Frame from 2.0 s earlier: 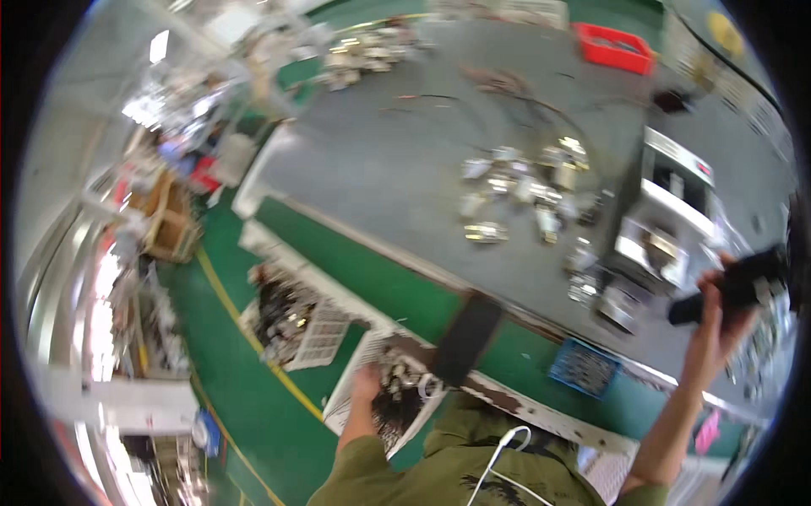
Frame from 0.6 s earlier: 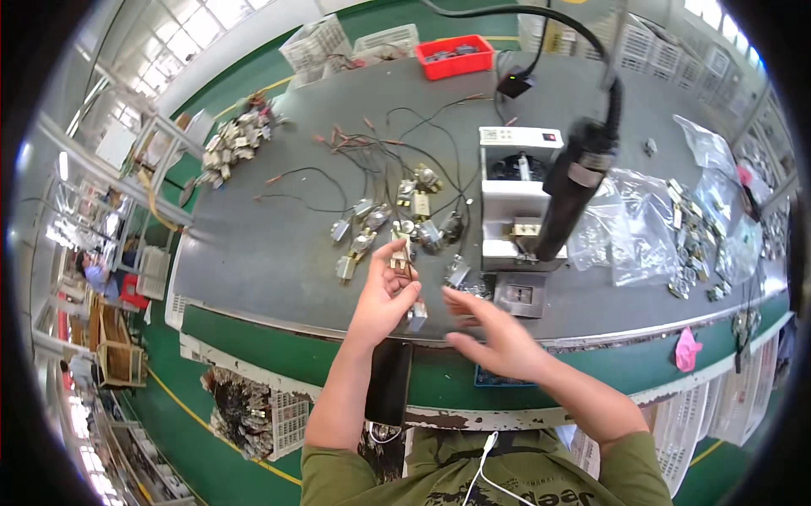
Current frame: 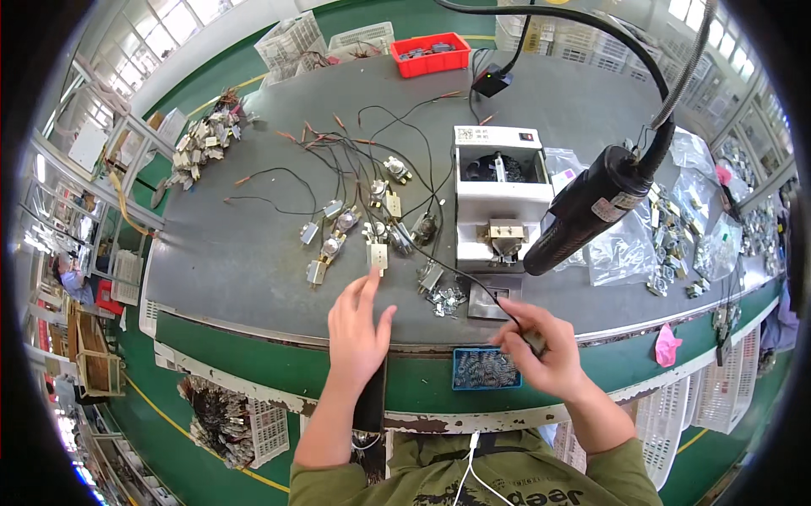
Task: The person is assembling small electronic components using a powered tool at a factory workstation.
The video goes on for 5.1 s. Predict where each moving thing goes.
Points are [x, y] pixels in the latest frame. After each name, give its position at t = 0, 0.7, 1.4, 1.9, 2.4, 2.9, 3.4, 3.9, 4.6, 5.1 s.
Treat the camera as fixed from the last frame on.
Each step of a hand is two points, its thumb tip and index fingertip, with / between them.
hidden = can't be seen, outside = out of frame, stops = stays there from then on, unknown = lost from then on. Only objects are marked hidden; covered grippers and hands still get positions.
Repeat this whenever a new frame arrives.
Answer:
metal valve component with black wire: [535, 342] [577, 353] [567, 327] [565, 327] [564, 328] [589, 335] [549, 307] [535, 313] stops
left hand: [391, 318]/[375, 275] [382, 381]/[364, 338] stops
right hand: [507, 340]/[499, 302] [557, 352]/[549, 330] [548, 314]/[539, 299] [549, 315]/[539, 298] [535, 328]/[537, 320] [560, 355]/[572, 341] [523, 316]/[537, 277] [518, 320]/[528, 288] stops

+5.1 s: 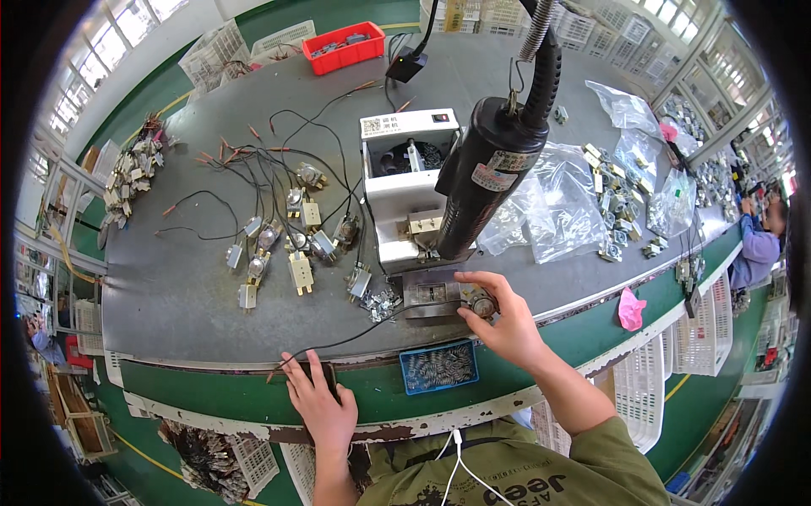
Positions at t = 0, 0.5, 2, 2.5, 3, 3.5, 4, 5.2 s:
black electric screwdriver: [489, 175] [489, 175] [489, 175] [489, 175] [489, 175] [537, 215] [538, 246] [505, 244]
metal valve component with black wire: [480, 304] [481, 303] [429, 297] [425, 291] [437, 291] stops
left hand: [336, 390]/[305, 351] [336, 390]/[304, 352] [327, 329]/[334, 306] [374, 314]/[379, 300] [422, 309]/[432, 290] stops
right hand: [463, 313]/[469, 276] [465, 314]/[468, 273] [432, 314]/[429, 286] [439, 304]/[428, 278] [464, 289]/[464, 274] [483, 242]/[528, 117] [483, 255]/[557, 137] [442, 290]/[467, 147]

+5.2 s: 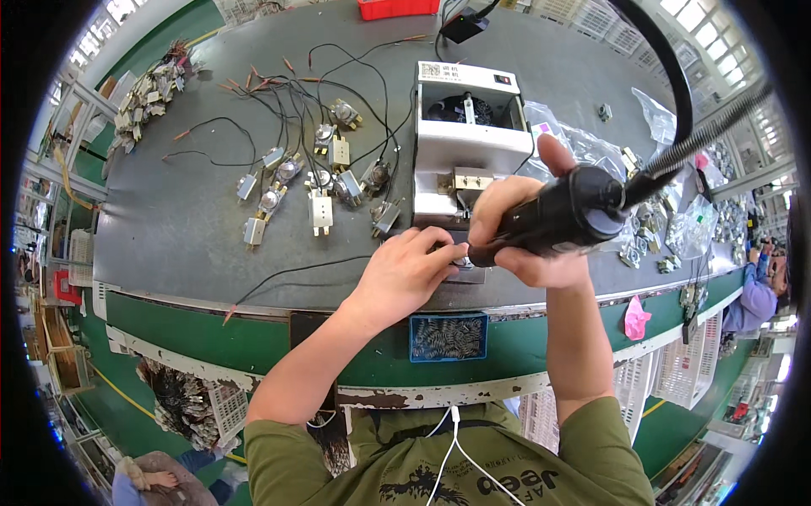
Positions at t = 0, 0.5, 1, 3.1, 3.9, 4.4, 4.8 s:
black electric screwdriver: [555, 218] [563, 223] [631, 250] [610, 189] [603, 138] stops
metal valve component with black wire: [463, 258] [465, 258] [465, 257] [442, 249] [426, 293] [431, 299] [427, 300]
left hand: [446, 271]/[462, 250] [447, 273]/[464, 251] [459, 253]/[461, 244] [433, 269]/[440, 240] [415, 308]/[425, 282] [416, 315]/[427, 291] [415, 314]/[426, 289]
right hand: [490, 251]/[546, 108] [490, 253]/[564, 126] [613, 251]/[696, 157] [552, 186]/[665, 140] [482, 301]/[484, 289] [532, 262]/[534, 250] [528, 250]/[529, 241]

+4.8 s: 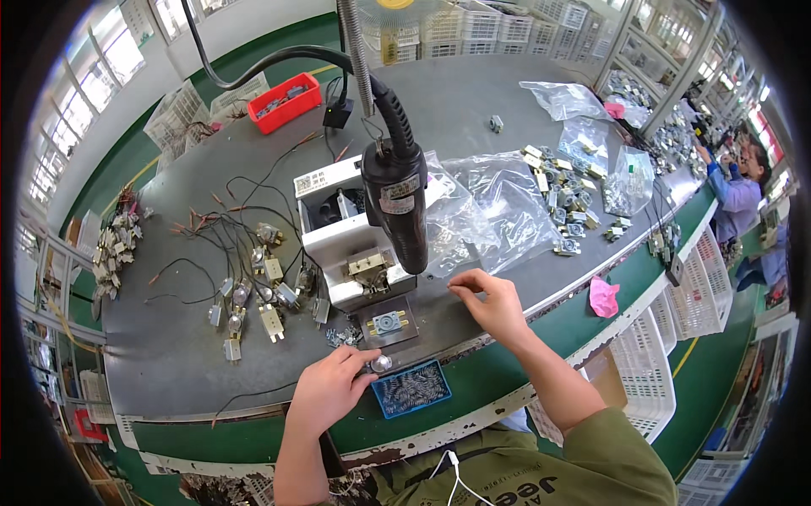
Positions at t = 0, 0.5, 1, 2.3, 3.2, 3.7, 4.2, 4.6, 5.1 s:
black electric screwdriver: [397, 200] [397, 200] [397, 200] [397, 200] [397, 200] [397, 200] [397, 200] [428, 224] [413, 251]
metal valve component with black wire: [380, 364] [367, 358] [352, 343] [392, 364] [402, 367] [403, 363] [393, 320] stops
left hand: [375, 379]/[376, 356] [360, 371]/[360, 348] [346, 355]/[354, 341] [370, 387]/[369, 374] [369, 384]/[361, 373] [392, 388]/[391, 358] [392, 334]/[390, 310] stops
right hand: [457, 290]/[456, 281] [462, 254]/[462, 239] [366, 354]/[358, 340] [399, 379]/[380, 350] [416, 372]/[393, 356] [416, 369]/[409, 347] [461, 279]/[467, 252] [382, 252]/[403, 151] [457, 267]/[432, 121]

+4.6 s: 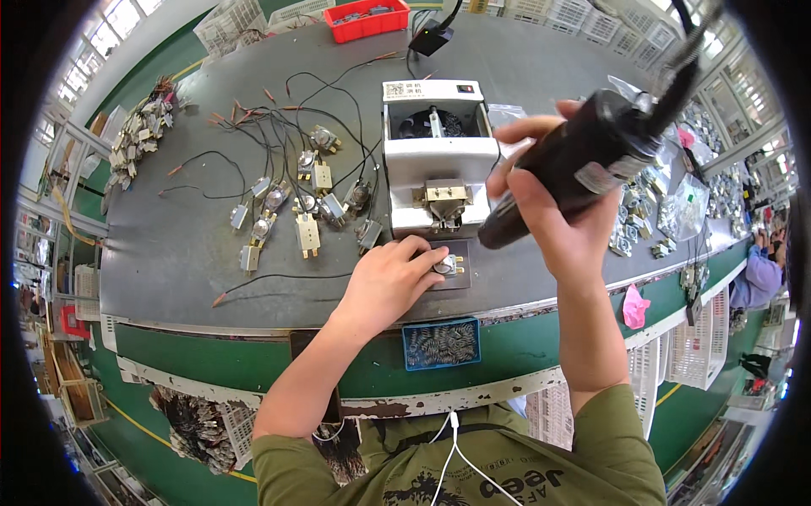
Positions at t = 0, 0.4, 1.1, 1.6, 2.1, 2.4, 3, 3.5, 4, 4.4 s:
black electric screwdriver: [573, 167] [583, 188] [552, 170] [544, 178] [562, 215] [550, 217] [544, 218] [531, 215] [525, 215] [515, 213]
left hand: [438, 281]/[443, 254] [439, 282]/[440, 256] [440, 281]/[446, 254] [440, 282]/[444, 255] [440, 282]/[443, 255] [440, 282]/[442, 256] [439, 282]/[442, 256] [441, 280]/[443, 253] [414, 274]/[414, 243] [386, 305]/[393, 297]
right hand: [503, 181]/[554, 86] [672, 216]/[598, 71] [495, 153]/[597, 82] [465, 159]/[587, 97] [487, 207]/[589, 120] [486, 212]/[592, 122] [475, 221]/[567, 133] [457, 219]/[548, 125] [455, 221]/[537, 123] [448, 222]/[531, 125]

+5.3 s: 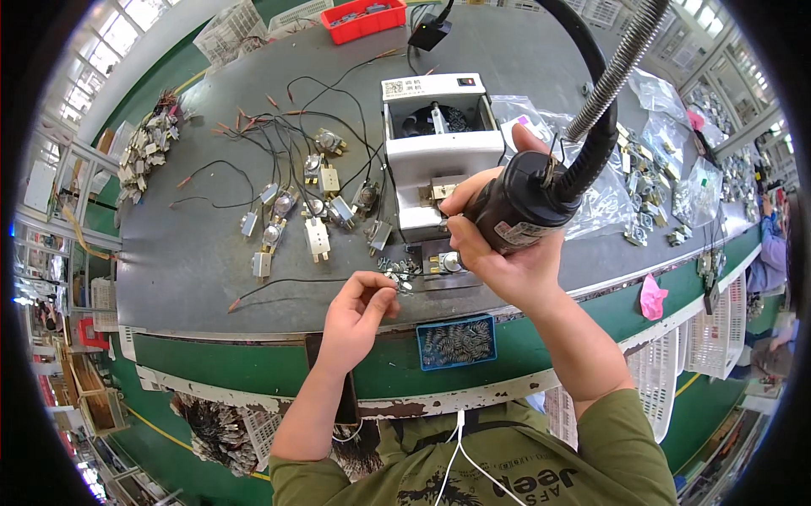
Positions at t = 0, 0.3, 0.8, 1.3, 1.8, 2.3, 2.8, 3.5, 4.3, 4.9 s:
black electric screwdriver: [517, 205] [512, 207] [509, 205] [583, 170] [555, 165] [526, 146] [517, 209] [470, 194] [469, 209] [559, 175]
metal valve component with black wire: [449, 262] [449, 262] [451, 262] [453, 263] [456, 262] [456, 263] [444, 266] hidden hidden [402, 286]
small metal clip: [392, 283] [424, 276] [443, 273] [441, 263] [445, 262] [445, 262] [438, 265] hidden hidden hidden
left hand: [387, 289]/[389, 284] [418, 286]/[419, 280] [438, 280]/[437, 278] [441, 280]/[436, 276] [442, 280]/[437, 276] [442, 282]/[439, 276] [440, 282]/[439, 275] [441, 280]/[433, 267] [439, 274]/[437, 259] [375, 310]/[384, 289]
right hand: [452, 222]/[523, 118] [452, 224]/[521, 124] [448, 225]/[504, 126] [511, 161]/[629, 68] [484, 156]/[601, 78] [449, 154]/[559, 51] [447, 217]/[552, 102] [414, 226]/[472, 102] [418, 232]/[479, 105] [516, 189]/[565, 112]

